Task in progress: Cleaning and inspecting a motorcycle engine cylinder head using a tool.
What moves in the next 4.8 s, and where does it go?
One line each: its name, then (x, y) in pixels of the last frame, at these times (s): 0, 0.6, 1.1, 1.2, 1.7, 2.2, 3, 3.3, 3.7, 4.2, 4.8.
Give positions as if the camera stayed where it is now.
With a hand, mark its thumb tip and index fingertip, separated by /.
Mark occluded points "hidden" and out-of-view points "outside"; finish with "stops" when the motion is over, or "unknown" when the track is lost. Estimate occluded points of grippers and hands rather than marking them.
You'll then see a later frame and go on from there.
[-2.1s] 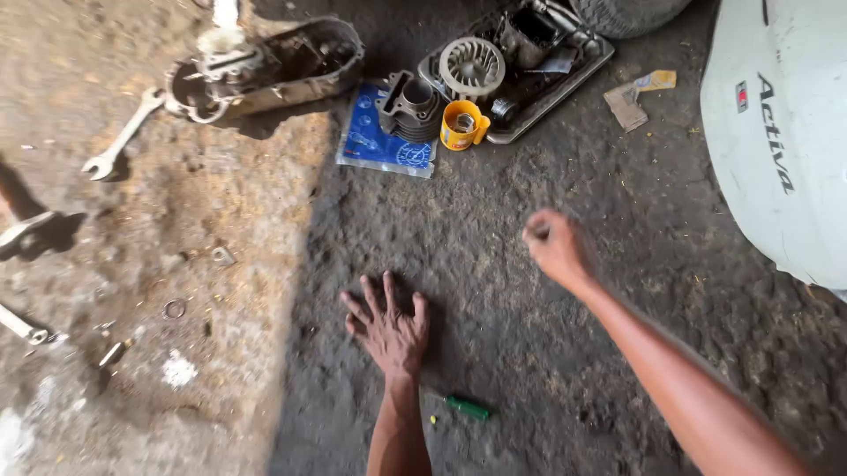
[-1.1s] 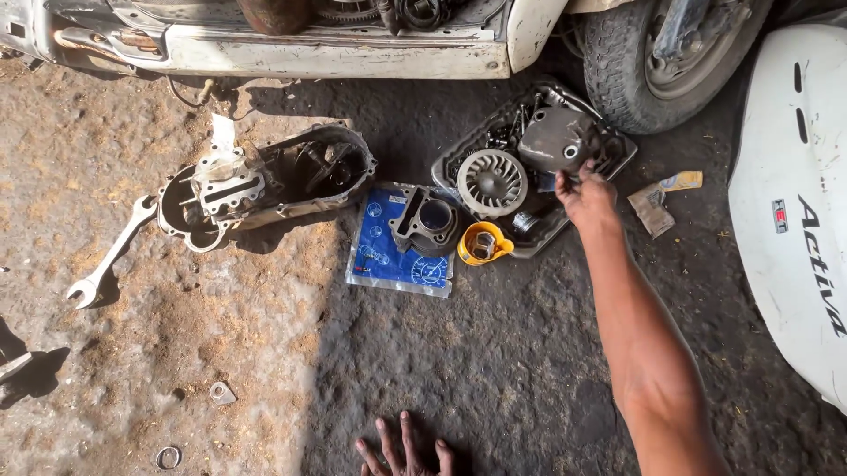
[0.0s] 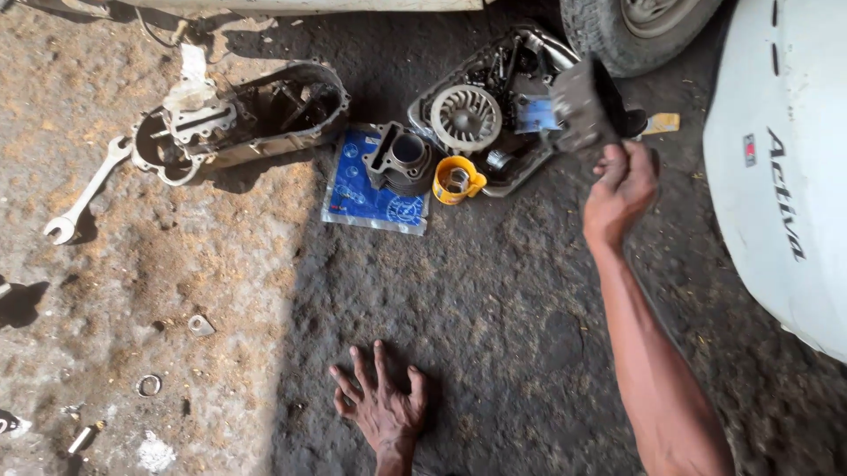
grimy metal cylinder head cover: (589, 106) (508, 459) outside outside outside outside outside outside outside outside outside
left hand: (414, 370)/(376, 344) (382, 369)/(394, 335) outside outside outside outside outside outside outside outside outside
right hand: (619, 144)/(611, 148) (566, 456)/(544, 451) outside outside outside outside outside outside outside outside outside

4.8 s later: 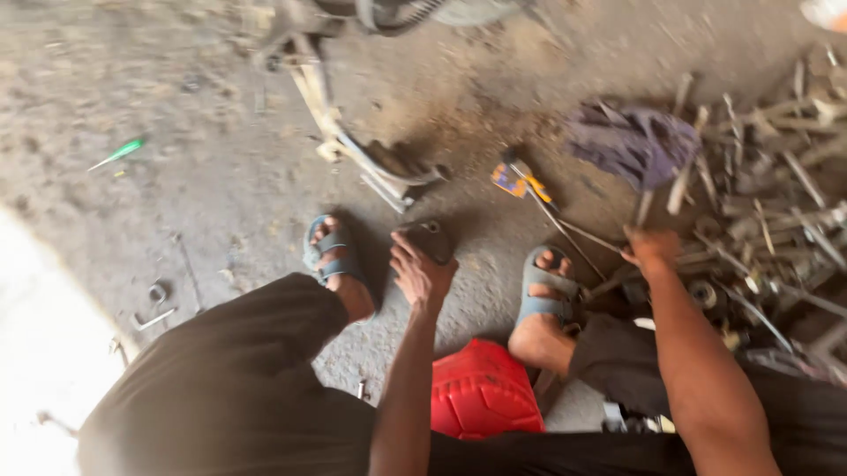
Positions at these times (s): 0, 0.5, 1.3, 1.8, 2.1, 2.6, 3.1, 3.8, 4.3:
grimy metal cylinder head cover: (426, 242) (440, 236) (536, 223) (487, 225) (453, 242) (456, 254) (522, 276) (590, 289) (628, 293)
flat metal scraper blade: (648, 226) (627, 202) hidden (540, 239) (583, 222) (309, 281) (299, 269) (522, 228) (564, 220)
black rubber gasket: hidden hidden hidden hidden hidden hidden (494, 275) (570, 290) (502, 350)
left hand: (456, 263)/(390, 234) (435, 242)/(409, 229) (367, 289)/(450, 185) (389, 212)/(452, 187) (391, 213)/(432, 199) (429, 244)/(435, 240) (499, 319)/(509, 311) (583, 363)/(572, 344) (511, 331)/(519, 306)
right hand: (628, 225)/(631, 235) (631, 198)/(633, 195) (629, 198)/(628, 185) (599, 185)/(592, 199) (731, 120)/(662, 132) (531, 248)/(535, 181) (574, 300)/(521, 200) (663, 303)/(593, 257) (701, 312)/(629, 269)

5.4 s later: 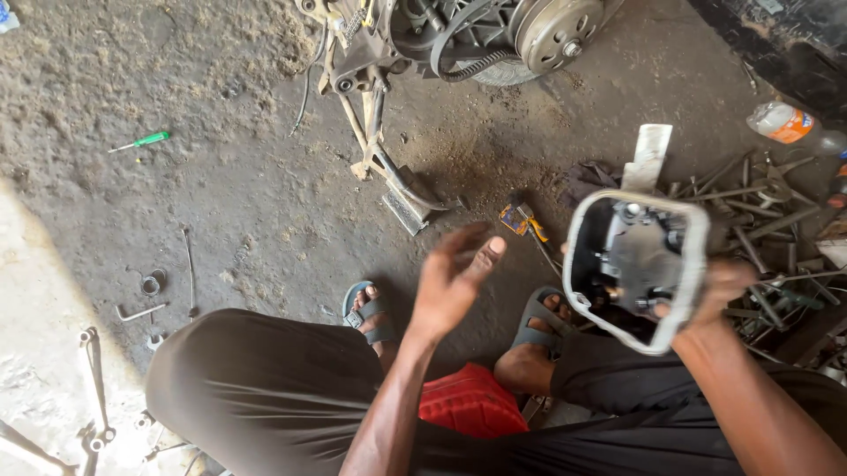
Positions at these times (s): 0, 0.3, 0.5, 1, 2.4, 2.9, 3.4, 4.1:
grimy metal cylinder head cover: (635, 270) (579, 271) (537, 277) (503, 268) (461, 251) (483, 253) stops
flat metal scraper blade: (646, 160) (595, 181) (563, 206) (565, 197) (526, 320) (516, 311) (519, 322) (511, 322)
black rubber gasket: (443, 276) (425, 264) (425, 264) (425, 264) hidden hidden hidden hidden
left hand: (497, 248)/(486, 227) (497, 269)/(528, 259) (475, 262)/(508, 227) (431, 242)/(469, 201) (376, 235)/(463, 195) (407, 228)/(476, 213) (409, 230)/(481, 218) (415, 225)/(482, 220)
right hand: (657, 287)/(621, 255) (598, 279)/(570, 221) (538, 299)/(554, 231) (562, 267)/(581, 200) (537, 344)/(540, 306) (531, 343)/(532, 314) (530, 349)/(535, 324) (525, 349)/(530, 322)

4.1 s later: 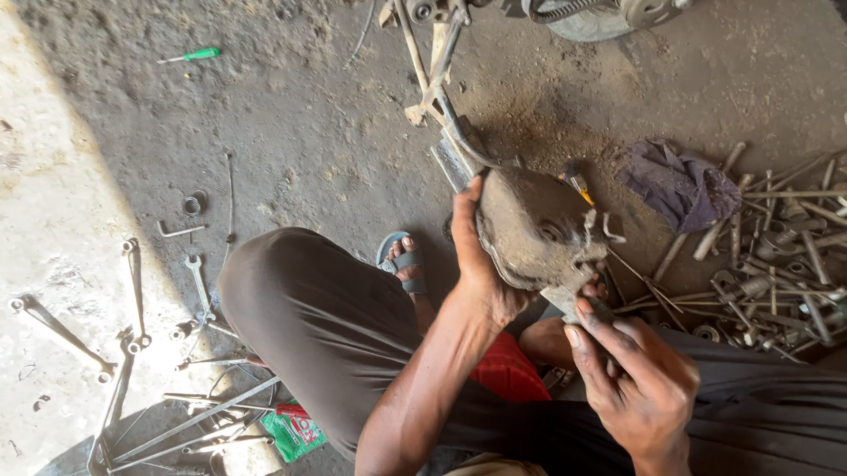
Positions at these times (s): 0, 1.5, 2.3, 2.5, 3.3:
grimy metal cylinder head cover: (537, 229) (488, 215) (458, 214) (451, 211) (459, 210)
flat metal scraper blade: (564, 301) (520, 284) (485, 265) (473, 271) (484, 244)
left hand: (474, 184)/(543, 188) (414, 205)/(463, 172) (385, 218)/(425, 181) (381, 215)/(424, 178) (394, 214)/(455, 180)
right hand: (575, 331)/(586, 305) (522, 322)/(530, 290) (490, 299)/(495, 272) (483, 302)/(490, 276) (490, 287)/(498, 262)

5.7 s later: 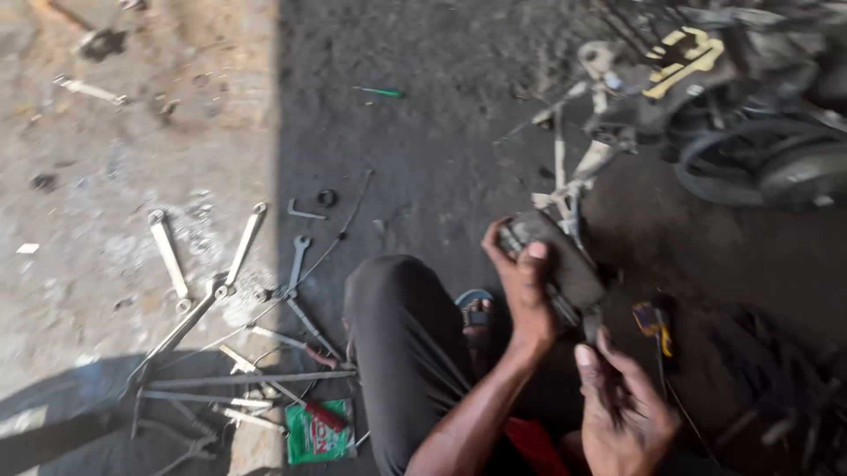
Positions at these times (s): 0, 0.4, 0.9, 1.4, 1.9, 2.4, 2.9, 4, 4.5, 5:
grimy metal cylinder head cover: (556, 264) (552, 257) (557, 262) (545, 277) (541, 274) (537, 267) (534, 276) (548, 258) (562, 273) (593, 290)
flat metal scraper blade: (592, 329) (596, 319) (590, 322) (583, 335) (564, 338) (557, 331) (587, 305) (573, 308) (592, 303) (601, 341)
left hand: (531, 250)/(503, 222) (537, 250)/(501, 214) (518, 251)/(513, 226) (491, 268)/(513, 250) (488, 270)/(528, 250) (480, 262)/(519, 248) (473, 274)/(511, 265) (495, 265)/(501, 251) (510, 265)/(540, 259) (558, 241)/(594, 252)
right hand: (584, 353)/(598, 343) (583, 355)/(594, 340) (570, 353)/(585, 332) (575, 357)/(585, 341) (563, 360)/(572, 340) (564, 350)/(571, 330) (572, 339)/(577, 323) (563, 349)/(575, 333) (579, 349)/(591, 336) (595, 362)/(614, 346)

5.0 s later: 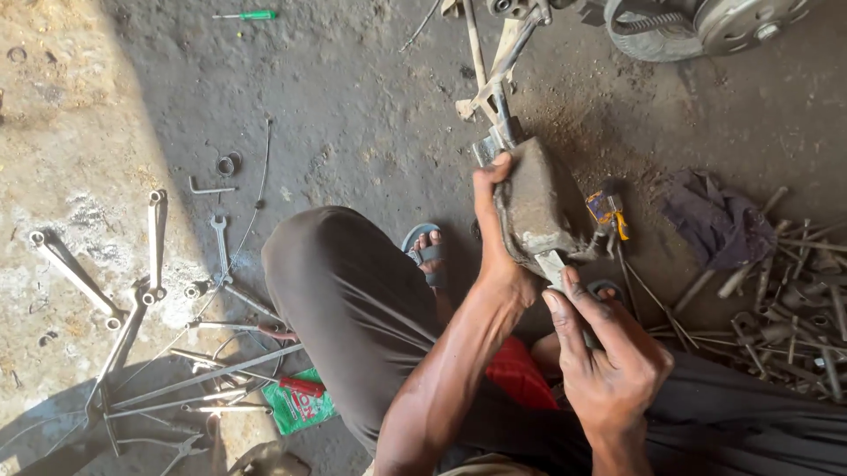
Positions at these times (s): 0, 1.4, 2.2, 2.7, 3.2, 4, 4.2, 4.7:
grimy metal cylinder head cover: (543, 209) (514, 198) (517, 195) (532, 196) (547, 208) (567, 201) (563, 217) (562, 219)
flat metal scraper blade: (553, 270) (584, 259) (567, 230) (566, 249) (561, 273) (571, 221) (558, 267) (536, 281)
left hand: (491, 163)/(538, 164) (476, 191)/(457, 132) (490, 210)/(450, 142) (534, 195)/(481, 127) (543, 207)/(506, 129) (553, 205)/(542, 139) (537, 200)/(537, 134) (537, 205)/(559, 146)
right hand: (551, 294)/(567, 272) (558, 296)/(580, 271) (559, 276)/(578, 245) (562, 287)/(576, 254) (564, 297)/(574, 267) (562, 272)/(574, 247) (556, 294)/(568, 265) (548, 304)/(556, 269)

